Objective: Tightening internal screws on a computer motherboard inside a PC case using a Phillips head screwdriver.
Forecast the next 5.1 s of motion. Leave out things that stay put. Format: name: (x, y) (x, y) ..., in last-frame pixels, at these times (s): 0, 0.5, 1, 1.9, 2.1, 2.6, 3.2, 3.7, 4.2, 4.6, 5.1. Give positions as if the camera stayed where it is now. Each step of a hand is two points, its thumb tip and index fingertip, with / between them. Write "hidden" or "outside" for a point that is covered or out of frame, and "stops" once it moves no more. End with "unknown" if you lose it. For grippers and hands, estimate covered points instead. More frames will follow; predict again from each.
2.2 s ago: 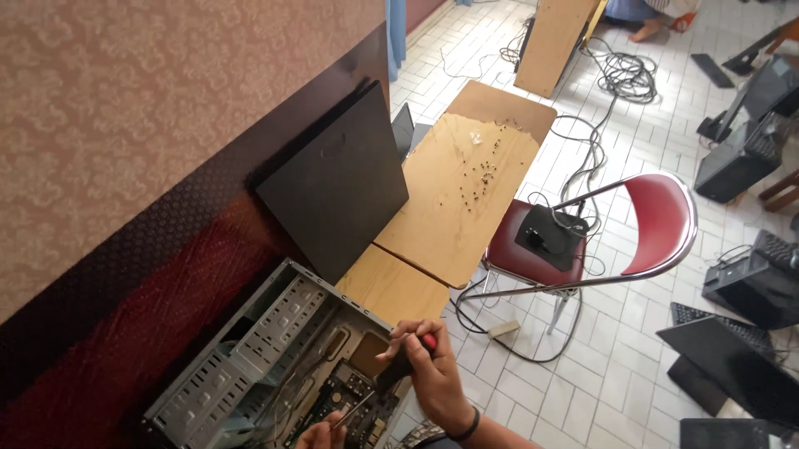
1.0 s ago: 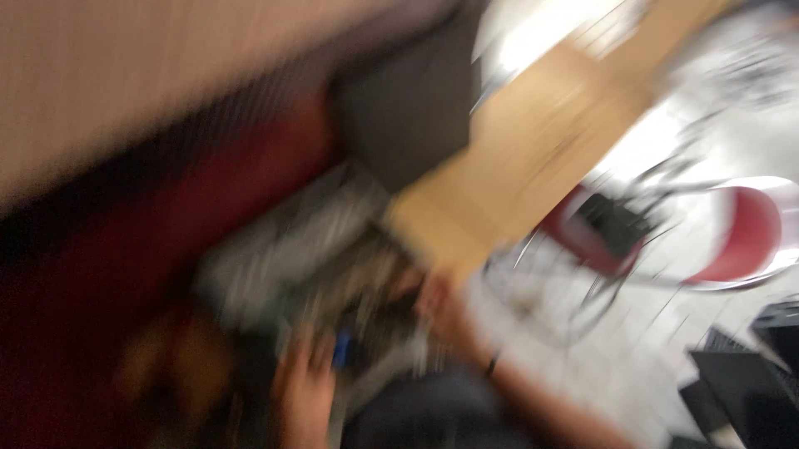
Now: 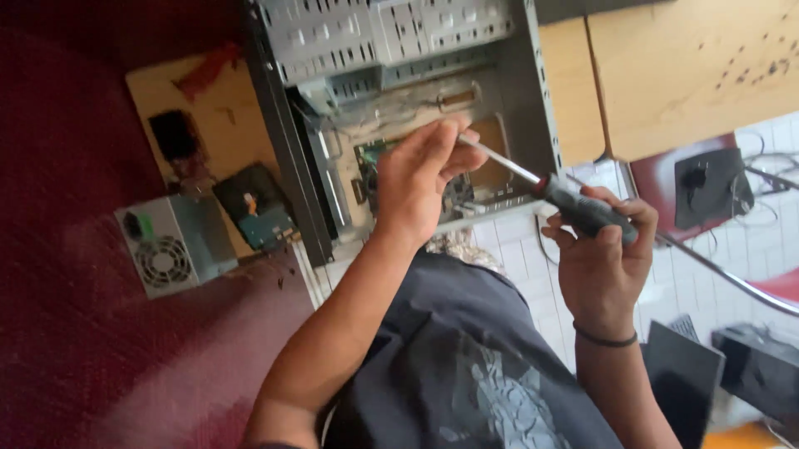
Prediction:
black and red screwdriver: (553, 193) (556, 177) (607, 144) (695, 183) (716, 199) (716, 242) (692, 237) (669, 240) (668, 237) (671, 240) (663, 237)
small dark screw: hidden hidden (512, 109) (545, 121) (541, 137) (560, 179) (530, 178) (508, 206) (495, 202) (483, 188) (482, 188)
left hand: (449, 132)/(465, 122) (461, 158)/(468, 161) (404, 152)/(414, 157) (531, 132)/(538, 118) (541, 154)/(533, 136) (559, 198)/(548, 176) (533, 195)/(526, 175) (515, 206)/(504, 184) (485, 206)/(495, 195) (472, 197)/(485, 170) (483, 198)/(493, 186)
right hand: (612, 231)/(618, 212) (613, 200)/(619, 190) (672, 155)/(672, 151) outside outside outside outside outside outside/(792, 242) outside/(775, 268) outside

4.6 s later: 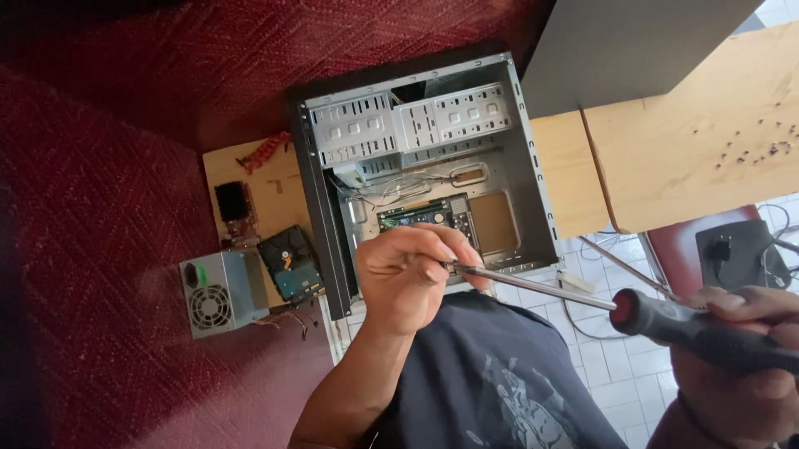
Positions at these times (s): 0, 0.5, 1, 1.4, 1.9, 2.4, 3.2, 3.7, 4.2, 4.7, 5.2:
black and red screwdriver: (639, 314) (630, 312) (615, 301) (608, 282) (596, 272) (592, 265) (601, 285) (609, 304) (561, 342) (520, 348) (509, 343)
small dark screw: (446, 266) (444, 266) (438, 260) (463, 284) (489, 274) (488, 249) (456, 278) (412, 279) (373, 280) (343, 267) hidden
left hand: (436, 272)/(449, 253) (444, 273)/(453, 265) (436, 272)/(445, 254) (485, 299)/(489, 276) (502, 288)/(515, 266) (501, 266)/(511, 241) (469, 293)/(470, 267) (412, 289)/(437, 270) (363, 286)/(385, 273) (339, 282)/(374, 260) (326, 265)/(367, 259)
right hand: (765, 351)/(736, 346) (767, 381)/(775, 328) (730, 363)/(742, 322) (700, 300)/(689, 268) (669, 277)/(654, 259) (664, 281)/(652, 261) (693, 311)/(687, 280) (730, 364)/(738, 326) (619, 369)/(671, 399) (597, 430)/(632, 431) (584, 425)/(617, 430)

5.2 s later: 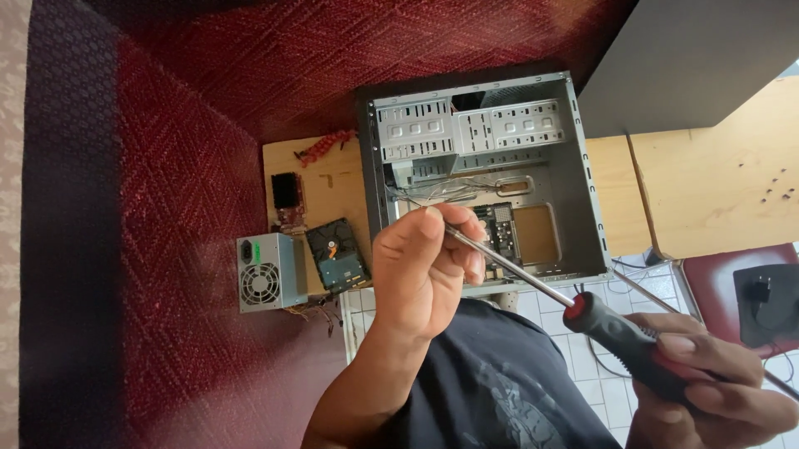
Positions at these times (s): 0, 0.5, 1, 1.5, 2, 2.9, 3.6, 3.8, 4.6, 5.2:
black and red screwdriver: (589, 316) (584, 316) (610, 302) (619, 296) (652, 281) (595, 228) (546, 260) (542, 261) (537, 264) (527, 266)
left hand: (430, 222)/(466, 221) (444, 216)/(477, 210) (502, 194)/(529, 203) (506, 184)/(529, 185) (509, 175)/(558, 174) (475, 269)/(459, 268) (468, 264)/(454, 267) (468, 263)/(453, 267) (472, 266)/(459, 268) (531, 298)/(520, 262)
right hand: (669, 393)/(705, 396) (656, 403)/(691, 393) (677, 396)/(705, 385) (689, 386)/(716, 370) (738, 365)/(772, 352) (624, 236)/(631, 224) (559, 267)/(557, 254) (555, 269)/(553, 255) (543, 277)/(544, 263) (533, 277)/(553, 264)

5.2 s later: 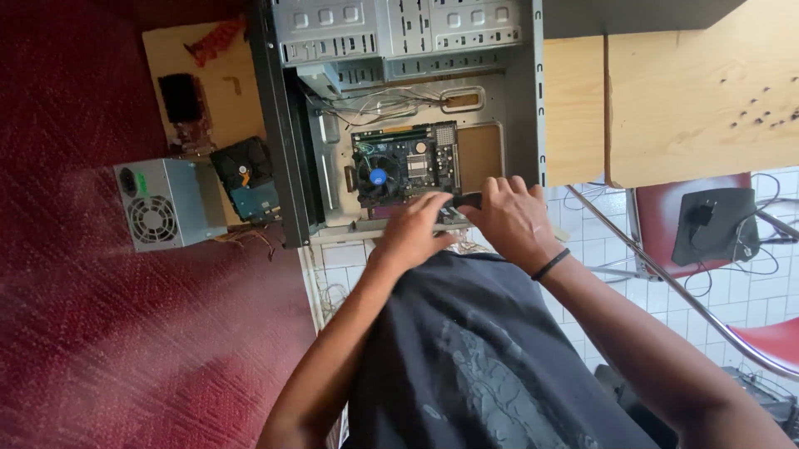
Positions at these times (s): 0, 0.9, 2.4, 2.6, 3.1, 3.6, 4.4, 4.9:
black and red screwdriver: (459, 201) (445, 201) (441, 192) (439, 197) (445, 205) (440, 205) (444, 201) (466, 197)
left hand: (457, 238)/(451, 197) (451, 209)/(462, 192) (448, 205)/(459, 190) (452, 217)/(468, 188) (455, 223)/(458, 213) (459, 229)/(467, 193) (458, 218)/(471, 191) (454, 217)/(457, 201)
right hand: (465, 213)/(487, 198) (440, 207)/(456, 202) (425, 199)/(449, 205) (448, 211)/(457, 201) (447, 218)/(461, 215) (451, 213)/(456, 220) (448, 207)/(458, 218) (453, 203)/(463, 200)

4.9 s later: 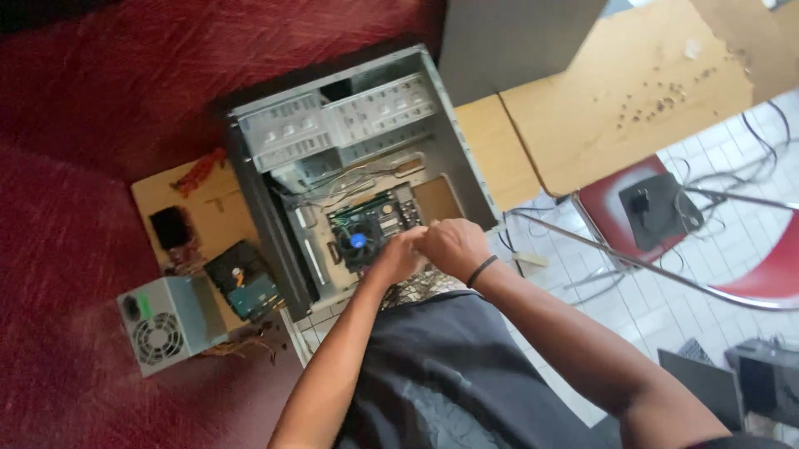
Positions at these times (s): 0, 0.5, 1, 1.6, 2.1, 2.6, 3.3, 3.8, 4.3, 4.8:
black and red screwdriver: (434, 229) (451, 217) (763, 158) (625, 166) (628, 158) (649, 153) (607, 172) (579, 168) (543, 176) (507, 184)
small dark screw: hidden hidden hidden (643, 125) (637, 120) (623, 125) (575, 143) (492, 161) (406, 180) (396, 166)
left hand: (431, 254)/(429, 240) (438, 263)/(428, 231) (459, 259)/(438, 242) (487, 257)/(464, 261) (484, 266)/(458, 268) (498, 252)/(470, 249) (577, 139)/(574, 147) (395, 161)/(401, 170) (394, 173)/(401, 173) (382, 161)/(392, 160)
right hand: (425, 240)/(433, 236) (463, 224)/(470, 227) outside/(776, 123) (640, 129)/(638, 126) (642, 120)/(639, 120) (656, 116)/(653, 120) (578, 144)/(573, 144) (686, 116)/(640, 127) (678, 159)/(684, 156) (604, 199)/(598, 193)

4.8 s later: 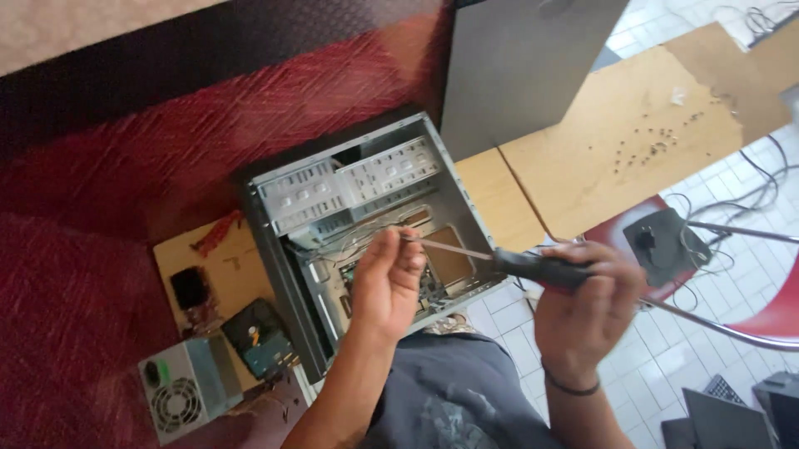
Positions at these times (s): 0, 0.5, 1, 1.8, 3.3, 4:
black and red screwdriver: (509, 262) (440, 270) (445, 277) (441, 283) (448, 279) (430, 271)
small dark screw: (403, 238) (343, 223) (349, 217) (360, 217) hidden hidden
left hand: (390, 234)/(400, 232) (330, 219)/(337, 221) (338, 215)/(348, 221) (352, 214)/(359, 221) (387, 194)/(396, 196) (354, 199)/(371, 202)
right hand: (602, 280)/(596, 273) (481, 302)/(482, 282) (472, 313)/(476, 294) (452, 316)/(462, 296) (445, 302)/(461, 298) (433, 301)/(456, 292)

